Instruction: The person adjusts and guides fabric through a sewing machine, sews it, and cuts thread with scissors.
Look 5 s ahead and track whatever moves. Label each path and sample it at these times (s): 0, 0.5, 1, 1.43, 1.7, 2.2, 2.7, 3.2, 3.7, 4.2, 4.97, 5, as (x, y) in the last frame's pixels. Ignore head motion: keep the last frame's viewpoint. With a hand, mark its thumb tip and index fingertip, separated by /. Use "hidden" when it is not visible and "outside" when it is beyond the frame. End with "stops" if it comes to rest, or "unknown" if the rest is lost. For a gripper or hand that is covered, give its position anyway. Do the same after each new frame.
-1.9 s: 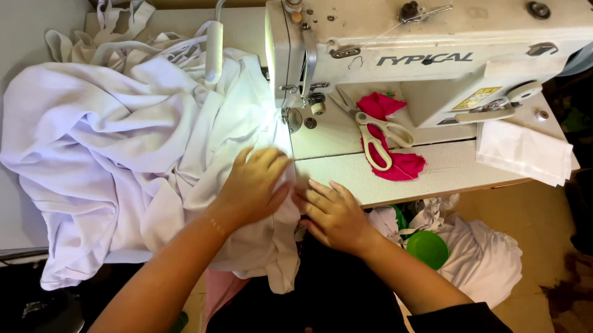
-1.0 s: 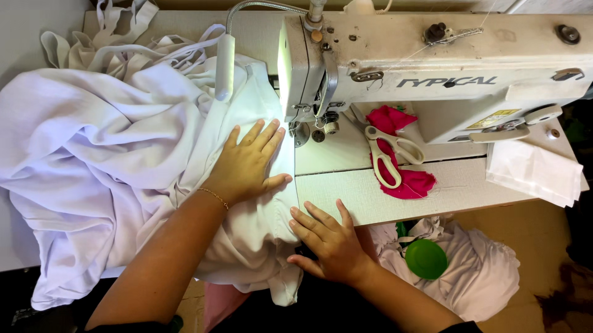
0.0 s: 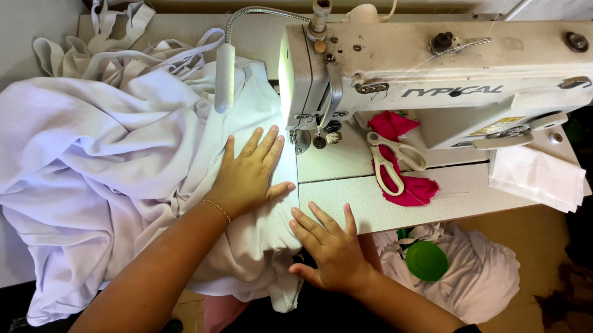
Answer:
white fabric garment: (171, 187) (174, 186) (173, 184) (174, 183) (172, 183) (173, 178) (171, 177) (172, 181) (174, 186) (174, 187) (172, 199) (172, 203)
left hand: (293, 186)/(280, 138) (292, 185)/(283, 137) (291, 175)/(279, 129) (287, 183)/(280, 141) (288, 173)/(281, 133) (266, 162)/(267, 137) (259, 165)/(263, 141) (274, 207)/(273, 196) (278, 210)/(283, 181) (271, 198)/(276, 184) (315, 289)/(311, 268) (315, 295)/(314, 279)
right hand: (287, 269)/(291, 224) (287, 259)/(292, 213) (282, 248)/(293, 200) (280, 255)/(288, 205) (279, 247)/(289, 198) (285, 235)/(296, 202) (298, 225)/(306, 226) (290, 260)/(310, 250) (309, 268)/(314, 272) (298, 284)/(309, 289) (336, 295)/(320, 292) (339, 290)/(326, 286)

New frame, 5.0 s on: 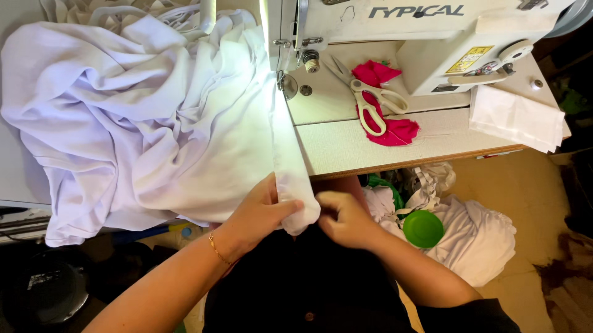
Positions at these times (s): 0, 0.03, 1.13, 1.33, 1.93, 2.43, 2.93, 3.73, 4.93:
left hand: (302, 206)/(299, 190) (302, 212)/(301, 199) (298, 206)/(291, 191) (285, 147)/(283, 122) (269, 113)/(268, 86) (274, 129)/(273, 97) (281, 224)/(298, 206) (279, 162)/(289, 125) (283, 121)/(271, 82)
right hand: (323, 217)/(308, 216) (326, 214)/(314, 211) (302, 212)/(311, 215) (297, 217)/(308, 218) (300, 221)/(312, 227) (288, 231)/(302, 231) (286, 234)/(297, 232) (298, 204)/(283, 199) (293, 171)/(286, 165)

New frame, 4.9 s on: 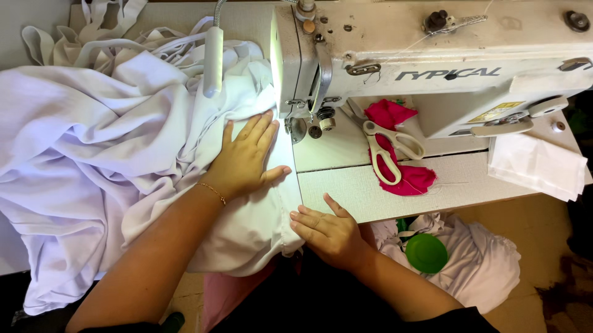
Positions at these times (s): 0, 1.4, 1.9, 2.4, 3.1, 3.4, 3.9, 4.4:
white fabric garment: (167, 171) (165, 171) (166, 166) (169, 164) (165, 200) (164, 195) (172, 179) (165, 169)
left hand: (288, 168)/(275, 123) (277, 156)/(275, 121) (274, 140)/(271, 105) (236, 188)/(233, 186) (187, 147)/(194, 138) (280, 242)/(271, 249) (302, 268)/(295, 249) (220, 108)/(227, 101)
right hand: (298, 233)/(291, 226) (294, 210)/(287, 202) (301, 197)/(294, 190) (336, 172)/(325, 170) (274, 326)/(289, 323) (274, 300)/(269, 297) (315, 259)/(294, 241) (290, 268)/(300, 270)

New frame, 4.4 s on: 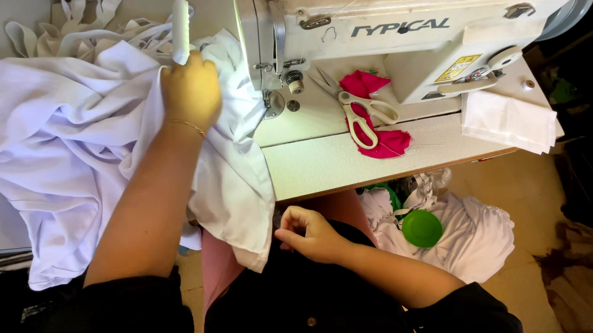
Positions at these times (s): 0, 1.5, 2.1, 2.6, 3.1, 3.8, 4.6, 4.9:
left hand: (201, 91)/(207, 85) (252, 155)/(252, 137) (279, 211)/(275, 211) (183, 183)/(194, 155) (268, 119)/(253, 122) (241, 90)/(249, 87) (264, 179)/(261, 170) (287, 224)/(268, 232)
right hand: (276, 233)/(286, 235) (277, 189)/(287, 187) (295, 211)/(297, 185) (284, 224)/(279, 209) (266, 233)/(282, 238) (272, 235)/(279, 217) (272, 272)/(275, 265) (281, 283)/(294, 280)

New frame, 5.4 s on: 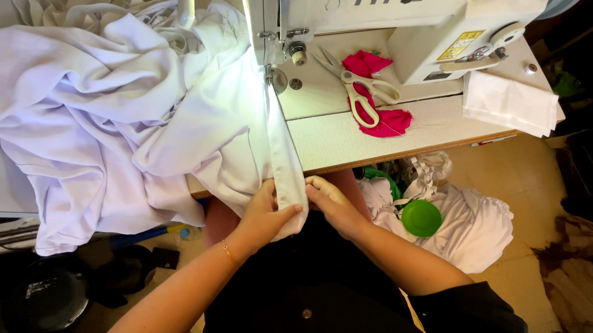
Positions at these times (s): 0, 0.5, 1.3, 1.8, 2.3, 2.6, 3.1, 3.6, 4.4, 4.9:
left hand: (299, 203)/(287, 193) (297, 216)/(283, 205) (275, 144)/(267, 109) (265, 111)/(251, 107) (261, 114)/(255, 96) (268, 158)/(263, 110) (276, 184)/(268, 118) (277, 230)/(291, 192) (272, 166)/(276, 131) (273, 145)/(265, 105)
right hand: (303, 186)/(295, 186) (294, 187)/(295, 197) (285, 193)/(287, 205) (284, 197)/(291, 203) (279, 206)/(287, 213) (272, 211)/(286, 214) (283, 219)/(285, 197) (285, 221)/(291, 184) (270, 190)/(265, 186) (278, 198)/(269, 190)

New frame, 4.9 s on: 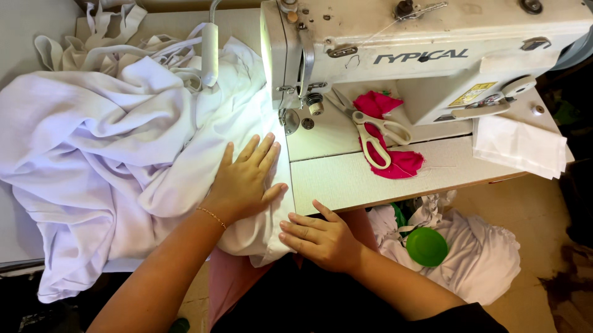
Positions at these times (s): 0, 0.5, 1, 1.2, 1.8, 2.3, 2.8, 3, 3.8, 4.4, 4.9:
white fabric garment: (165, 166) (166, 161) (168, 162) (167, 163) (166, 160) (166, 159) (167, 157) (167, 161) (165, 187) (170, 179) (174, 178)
left hand: (284, 185)/(277, 145) (283, 167)/(275, 127) (274, 158)/(274, 129) (273, 156)/(270, 126) (273, 143)/(270, 115) (265, 139)/(262, 105) (214, 164)/(211, 166) (225, 157)/(222, 153) (289, 235)/(268, 242) (307, 236)/(307, 236) (297, 231)/(293, 222)
right hand: (290, 245)/(281, 236) (291, 223)/(282, 215) (288, 207)/(279, 201) (288, 206)/(278, 199) (289, 197)/(282, 188) (295, 188)/(288, 182) (327, 151)/(315, 156) (289, 180)/(282, 173) (267, 290)/(285, 299) (318, 222)/(305, 222) (307, 217)/(316, 204)

